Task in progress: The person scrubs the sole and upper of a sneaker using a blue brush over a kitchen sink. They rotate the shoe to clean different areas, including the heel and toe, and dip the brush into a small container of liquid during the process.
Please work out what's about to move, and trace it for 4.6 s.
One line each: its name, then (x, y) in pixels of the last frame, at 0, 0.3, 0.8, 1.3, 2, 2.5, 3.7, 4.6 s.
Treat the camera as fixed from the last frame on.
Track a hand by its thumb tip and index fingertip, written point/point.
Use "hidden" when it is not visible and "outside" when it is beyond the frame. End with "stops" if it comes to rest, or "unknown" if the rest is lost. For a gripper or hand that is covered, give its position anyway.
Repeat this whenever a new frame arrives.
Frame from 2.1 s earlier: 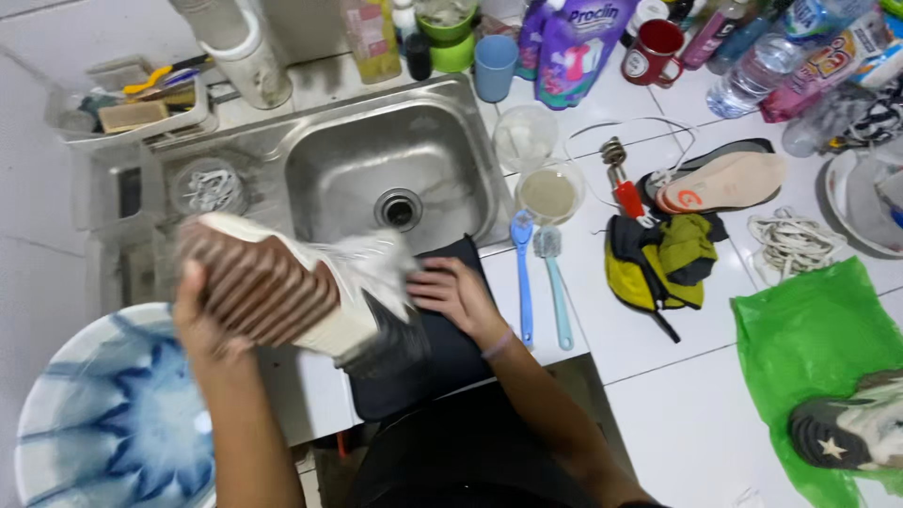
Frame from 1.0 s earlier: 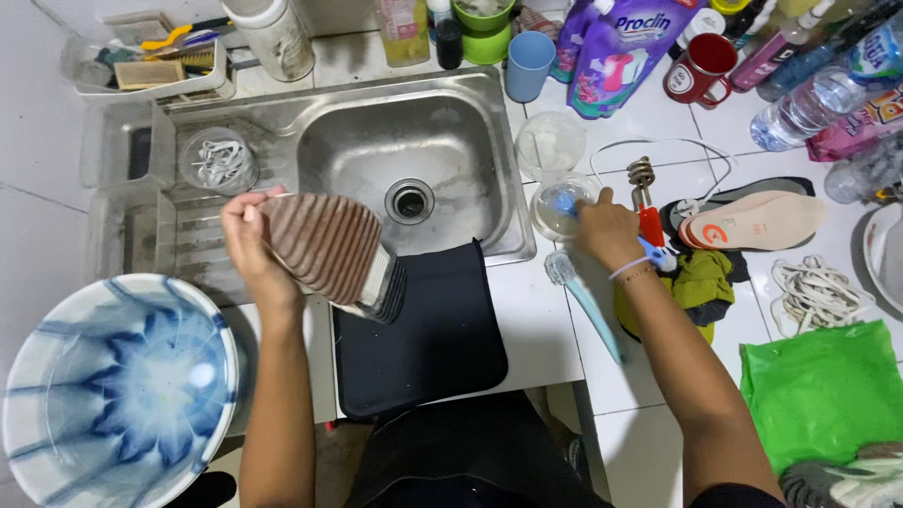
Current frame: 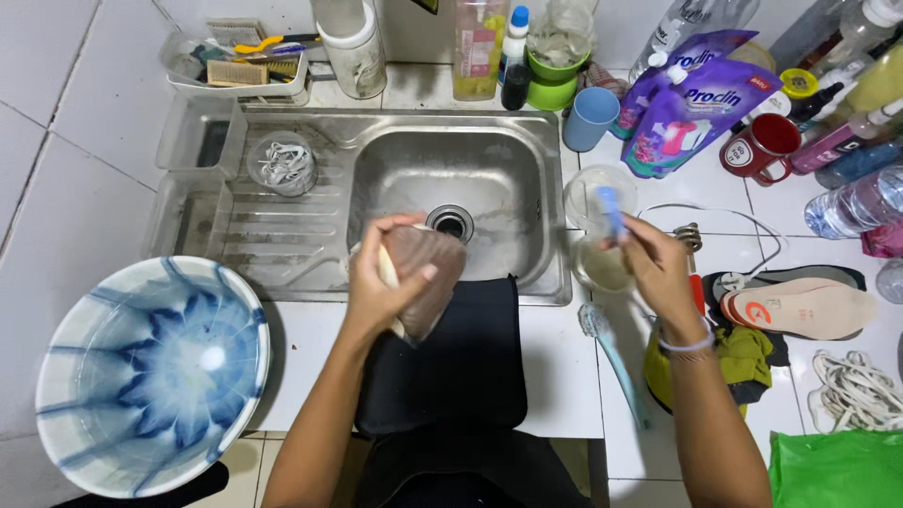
white sneaker with brown ribbed sole: (419, 279) (432, 281) (440, 281) (442, 281) (433, 270) (431, 268) (426, 277) (415, 292)
blue long-handled scrub brush: (642, 260) (539, 203) (499, 176) (494, 165) (506, 162) (511, 161) (495, 173) (487, 186)
left hand: (437, 272)/(413, 218) (474, 296)/(413, 208) (475, 298)/(407, 210) (482, 303)/(420, 208) (470, 290)/(407, 204) (467, 284)/(405, 201) (457, 295)/(414, 213) (345, 274)/(426, 233)
right hand: (622, 239)/(608, 213) (471, 190)/(500, 229) (449, 214)/(485, 221) (442, 205)/(489, 213) (429, 201)/(466, 213) (445, 197)/(480, 212) (425, 201)/(464, 217) (411, 223)/(439, 232)

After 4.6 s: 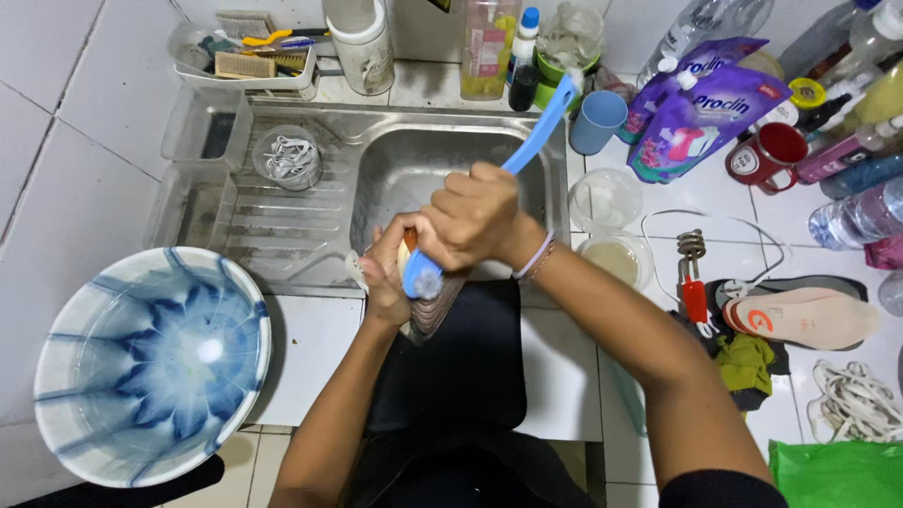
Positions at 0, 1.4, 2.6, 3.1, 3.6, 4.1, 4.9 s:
white sneaker with brown ribbed sole: (420, 289) (418, 281) (406, 263) (402, 260) (403, 259) (398, 262) (404, 267)
blue long-handled scrub brush: (497, 185) (488, 198) (510, 172) (500, 177) (489, 201) (508, 171) (483, 218)
left hand: (352, 269)/(432, 231) (347, 253)/(420, 224) (326, 241)/(387, 210) (322, 258)/(381, 207) (323, 241)/(384, 202) (304, 240)/(371, 205) (325, 226)/(380, 202)
right hand: (420, 220)/(446, 230) (423, 225)/(443, 236) (449, 182)/(466, 201) (442, 183)/(457, 199) (428, 205)/(441, 224) (450, 179)/(469, 203) (425, 223)/(441, 240)

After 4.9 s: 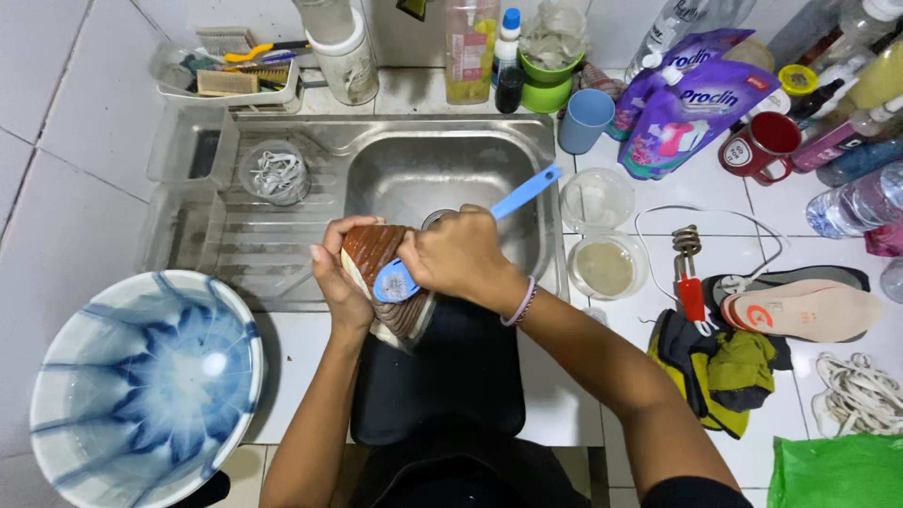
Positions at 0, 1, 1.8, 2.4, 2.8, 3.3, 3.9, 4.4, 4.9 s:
white sneaker with brown ribbed sole: (391, 285) (399, 283) (398, 297) (397, 298) (394, 294) (394, 287) (397, 294) (402, 298) (425, 312)
blue long-handled scrub brush: (468, 231) (485, 207) (469, 213) (507, 207) (492, 217) (603, 281) (692, 302) (479, 349) (507, 306)
left hand: (307, 248)/(365, 220) (361, 222)/(374, 221) (358, 252)/(375, 239) (360, 255)/(377, 243) (352, 249)/(368, 237) (342, 223)/(359, 214) (348, 227)/(379, 217) (365, 232)/(396, 223) (396, 249)/(419, 253)
right hand: (409, 240)/(428, 255) (431, 222)/(448, 233) (420, 216)/(442, 228) (447, 215)/(467, 227) (437, 216)/(455, 227) (552, 244)/(555, 258) (640, 273)/(640, 265) (440, 316)/(439, 279) (475, 295)/(468, 249)

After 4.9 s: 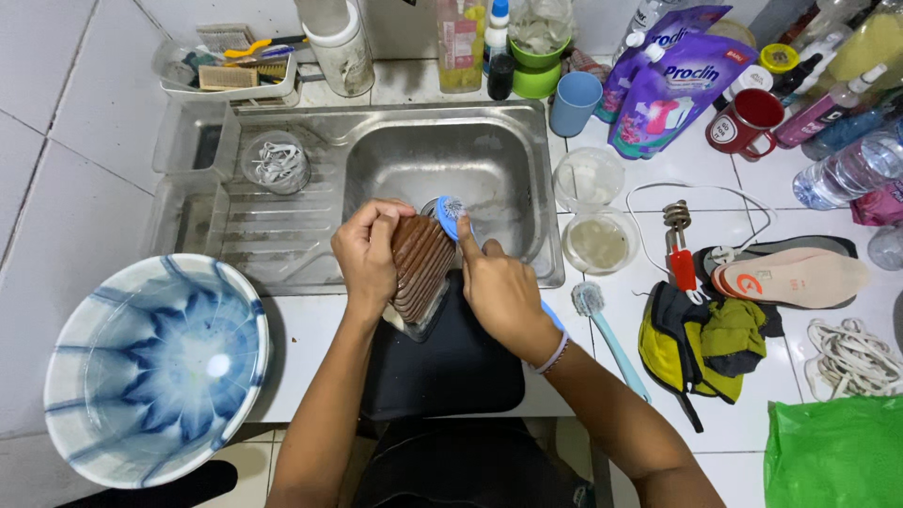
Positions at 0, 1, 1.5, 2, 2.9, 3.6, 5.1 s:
white sneaker with brown ribbed sole: (420, 271) (405, 268) (409, 265) (400, 267) (380, 253) (397, 258) (405, 262)
blue long-handled scrub brush: (499, 270) (518, 224) (516, 206) (507, 242) (475, 215) (502, 199) (495, 175)
left hand: (391, 210)/(413, 215) (374, 205)/(397, 212) (379, 207)/(401, 209) (364, 209)/(385, 208) (326, 195)/(367, 181) (382, 176)/(371, 181) (397, 197)/(384, 202)
right hand: (468, 259)/(461, 217) (459, 223)/(459, 215) (452, 196)/(459, 209) (440, 223)/(450, 237) (406, 226)/(416, 226) (413, 188)/(429, 209) (430, 186)/(454, 213)

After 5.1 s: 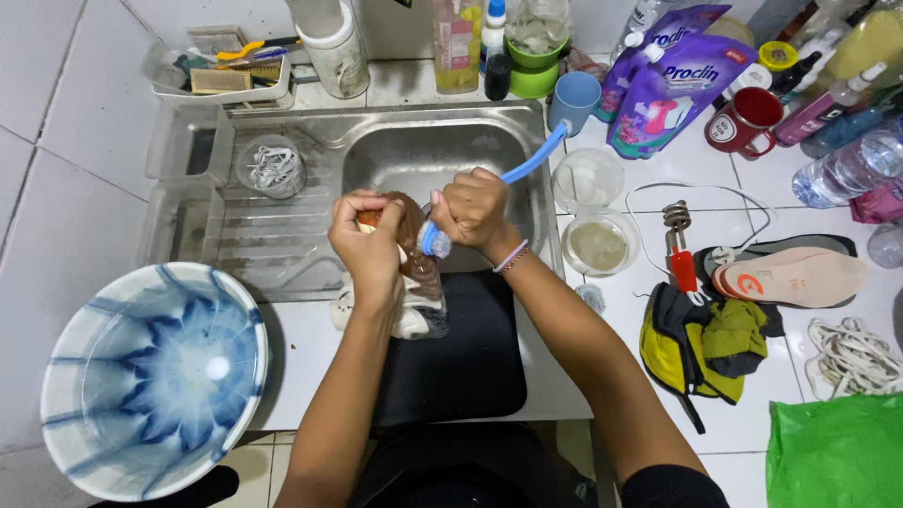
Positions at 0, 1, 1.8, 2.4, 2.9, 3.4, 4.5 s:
white sneaker with brown ribbed sole: (406, 271) (392, 270) (402, 270) (403, 276) (407, 276) (429, 280) (403, 273)
blue long-handled scrub brush: (497, 182) (467, 176) (494, 177) (493, 182) (510, 182) (536, 190) (483, 256)
left hand: (398, 205)/(384, 210) (371, 216)/(359, 223) (389, 223)/(370, 231) (383, 235)/(361, 243) (389, 236)/(373, 244) (425, 239)/(410, 247) (389, 208)/(378, 214)
right hand: (431, 194)/(456, 221) (403, 192)/(427, 213) (428, 184)/(448, 210) (431, 188)/(458, 213) (441, 186)/(461, 202) (467, 196)/(482, 205) (423, 241)/(438, 266)

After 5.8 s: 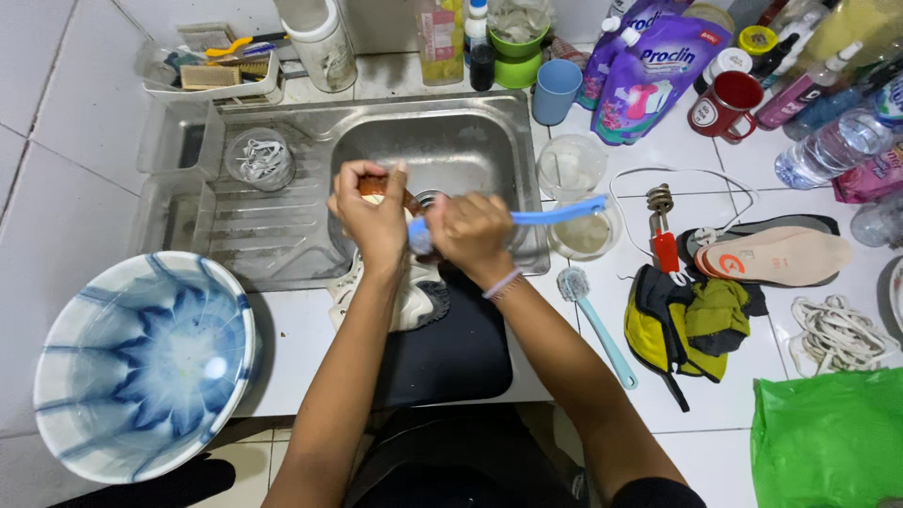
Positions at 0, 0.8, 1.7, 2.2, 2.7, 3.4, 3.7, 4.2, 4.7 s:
white sneaker with brown ribbed sole: (405, 268) (405, 282) (391, 287) (398, 257) (394, 261) (396, 262) (397, 263) (390, 264) (387, 267)
blue long-handled scrub brush: (508, 220) (480, 232) (483, 246) (489, 244) (467, 235) (500, 202) (508, 200) (466, 244) (475, 243)
left hand: (401, 168)/(382, 176) (370, 189)/(357, 196) (347, 198)/(336, 207) (386, 200)/(370, 179) (378, 196)/(363, 186) (374, 204)/(359, 193) (381, 205)/(365, 194) (368, 202)/(353, 192) (353, 207)/(338, 196)
right hand: (442, 198)/(447, 220) (439, 196)/(432, 224) (456, 213)/(451, 239) (441, 223)/(447, 249) (405, 232)/(421, 253) (439, 184)/(455, 207) (448, 183)/(461, 203) (399, 234)/(414, 255) (456, 215)/(452, 230)

